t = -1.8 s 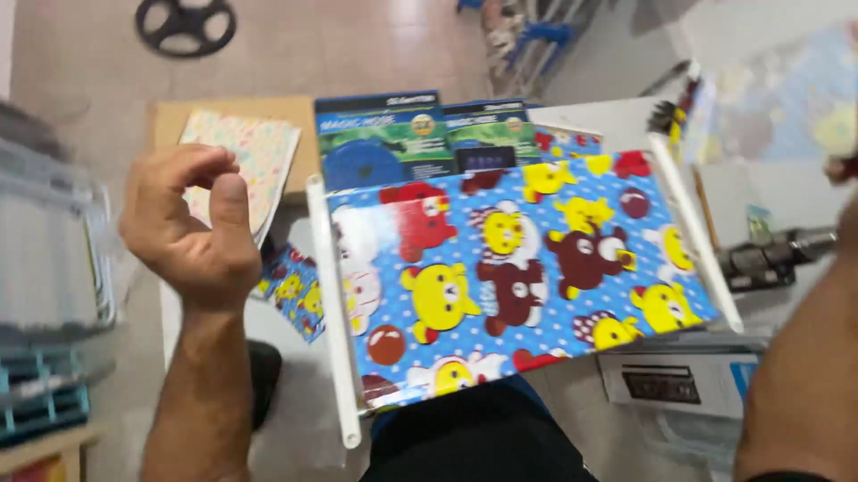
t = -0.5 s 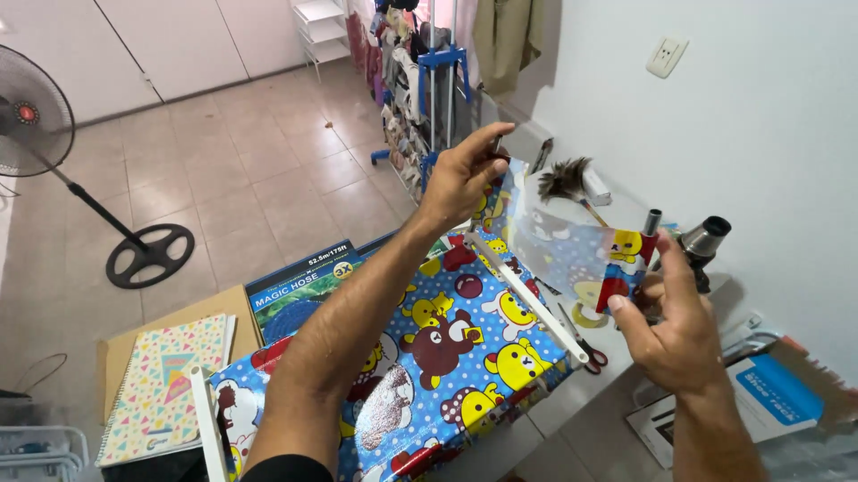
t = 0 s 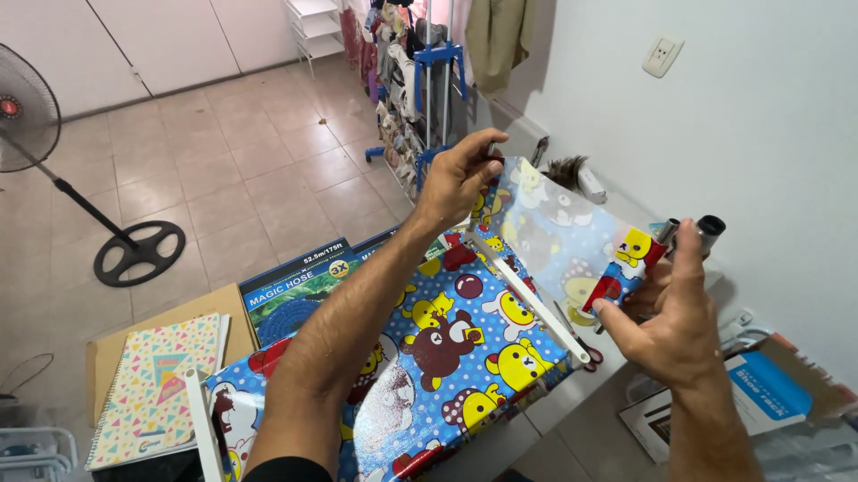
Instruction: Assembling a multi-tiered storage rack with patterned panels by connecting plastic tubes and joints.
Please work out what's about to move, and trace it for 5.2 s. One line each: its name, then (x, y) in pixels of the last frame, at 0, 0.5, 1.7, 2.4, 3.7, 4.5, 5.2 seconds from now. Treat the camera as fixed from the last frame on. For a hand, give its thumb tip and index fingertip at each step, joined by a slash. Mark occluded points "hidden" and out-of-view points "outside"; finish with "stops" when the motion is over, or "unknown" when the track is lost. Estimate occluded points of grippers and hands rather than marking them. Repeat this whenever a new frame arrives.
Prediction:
bear-patterned side panel with two rods: (570, 241) (563, 240) (569, 247) (557, 237) (559, 254) (553, 253) (552, 254)
left hand: (498, 166)/(505, 139) (497, 163)/(501, 140) (493, 165)/(495, 145) (494, 168)/(500, 153) (497, 167)/(507, 157) (492, 141)/(506, 133) (490, 137)/(498, 127)
right hand: (602, 307)/(685, 216) (599, 319)/(702, 220) (607, 319)/(672, 224) (602, 316)/(665, 240) (601, 335)/(669, 293) (667, 286)/(670, 293) (661, 285)/(654, 287)

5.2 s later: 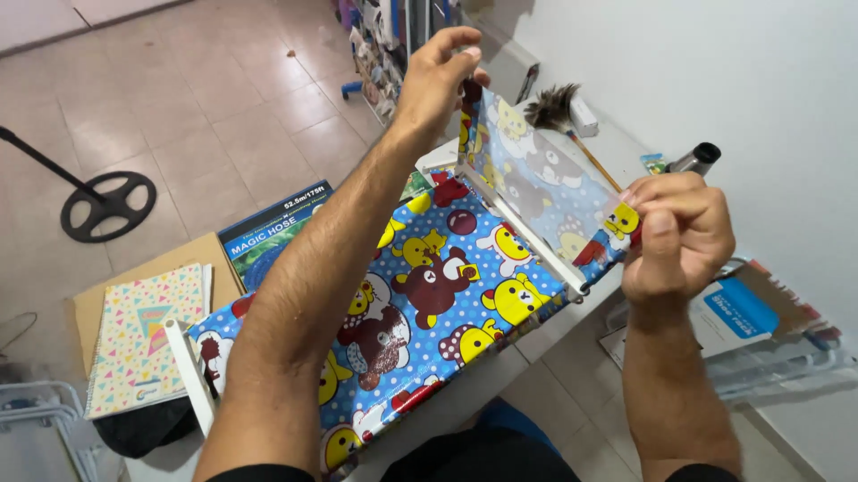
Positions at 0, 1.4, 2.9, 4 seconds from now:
left hand: (475, 45)/(484, 33) outside outside outside

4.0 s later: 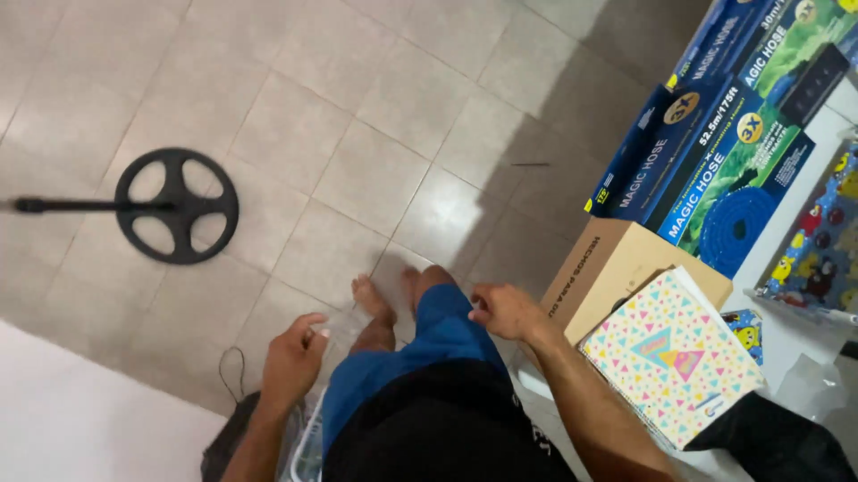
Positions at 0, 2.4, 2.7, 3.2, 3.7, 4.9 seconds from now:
blue bear-patterned fabric panel: (741, 335) (741, 335) (741, 335) (727, 348) (675, 293) (709, 336)
short metal rod: (531, 165) (550, 473) outside outside outside outside
folded bear-patterned fabric piece: (547, 242) (547, 242) (547, 242) (547, 242) (547, 242) (758, 400)
left hand: (325, 332)/(329, 319) (451, 311)/(459, 305) (696, 444)/(701, 437) (745, 441)/(743, 427) (703, 338)/(703, 324) (754, 402)/(743, 379)
right hand: (468, 313)/(473, 303) (457, 414)/(467, 412) outside outside outside outside

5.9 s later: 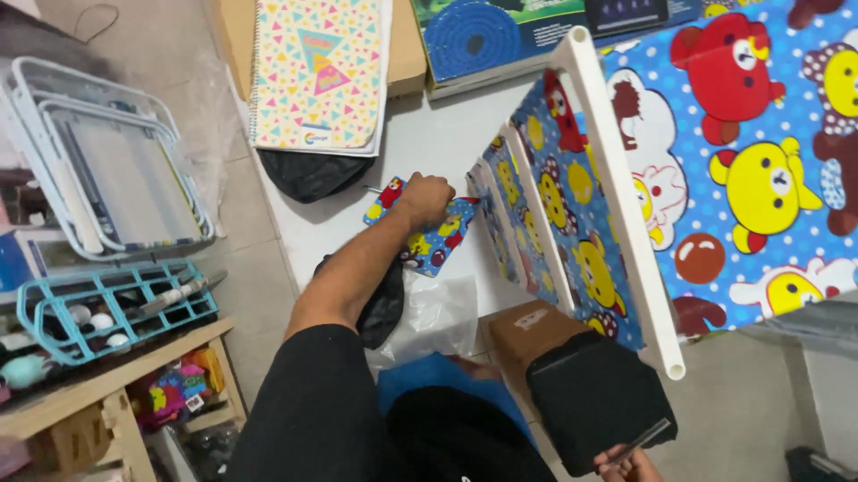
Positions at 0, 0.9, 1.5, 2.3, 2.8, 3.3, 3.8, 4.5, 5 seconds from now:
blue bear-patterned fabric panel: (440, 225) hidden hidden (664, 384) (629, 425) (638, 435) (640, 438) (505, 387) (513, 395)
short metal rod: (637, 443) (752, 403) outside outside (768, 460) (781, 452) (797, 463) (643, 419) (516, 404)
right hand: (602, 465)/(607, 456) (668, 321)/(647, 315) outside outside outside/(814, 432) outside/(840, 425) outside (673, 422)/(671, 400) (517, 378)/(503, 375)

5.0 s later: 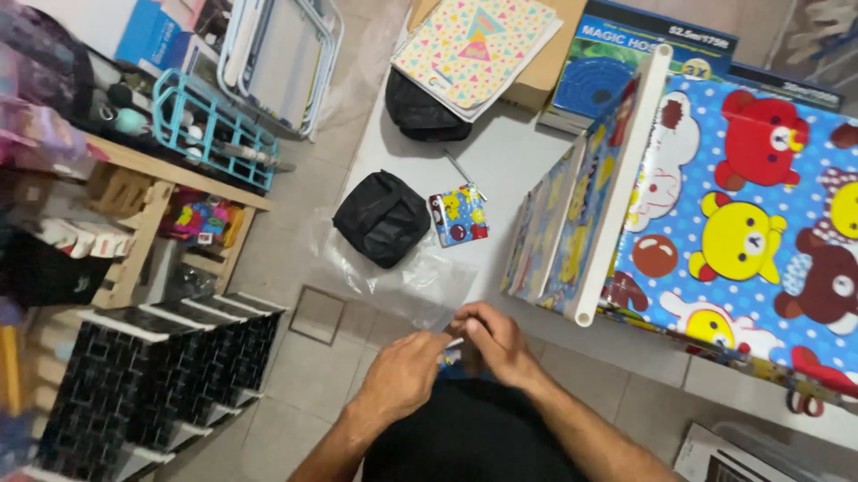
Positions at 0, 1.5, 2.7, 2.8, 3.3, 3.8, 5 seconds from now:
blue bear-patterned fabric panel: (452, 361) (349, 332) (760, 301) (759, 301) (769, 293) (776, 300) (765, 309)
short metal rod: (453, 344) (377, 172) outside outside outside outside outside
short metal rod: (463, 174) (382, 368) outside (754, 480) outside outside outside
left hand: (435, 364)/(452, 340) (361, 197)/(378, 157) (689, 417)/(718, 415) (670, 393)/(708, 398) (664, 381)/(715, 393) (675, 392)/(727, 403) (691, 413)/(719, 412)
right hand: (469, 320)/(459, 318) (350, 400)/(357, 337) outside/(695, 381) (771, 479)/(710, 385) (740, 454)/(766, 441) (728, 460)/(745, 441) (717, 458)/(732, 452)

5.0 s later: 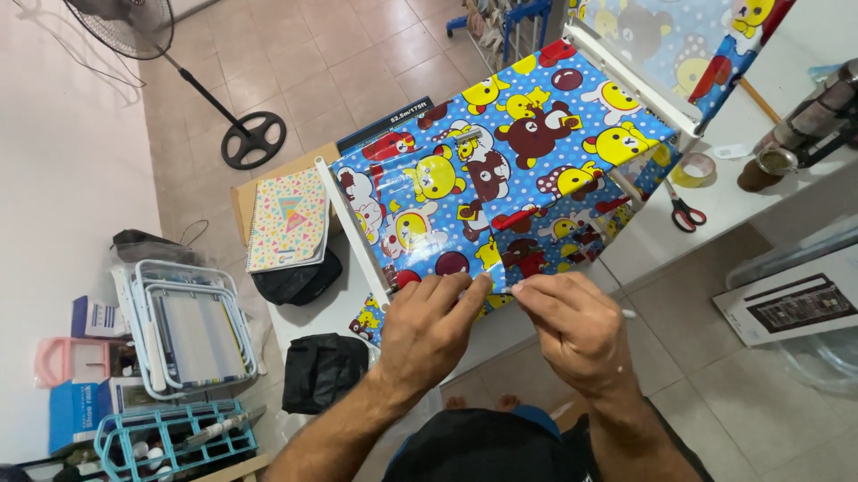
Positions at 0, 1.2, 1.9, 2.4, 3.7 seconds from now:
blue bear-patterned fabric panel: (440, 214) (445, 229) (441, 226) (475, 246) (320, 187)
short metal rod: (429, 147) (445, 168) (435, 171) (430, 155) (275, 100)
short metal rod: (570, 300) (577, 295) (545, 278) (531, 296) (368, 256)
left hand: (481, 292)/(485, 278) (497, 303)/(489, 296) (508, 292)/(524, 275) (453, 156)/(461, 133) (279, 79)/(256, 39)
right hand: (520, 301)/(515, 290) (525, 304)/(518, 300) (533, 293)/(528, 236) (565, 260)/(560, 233) (373, 231)/(395, 200)

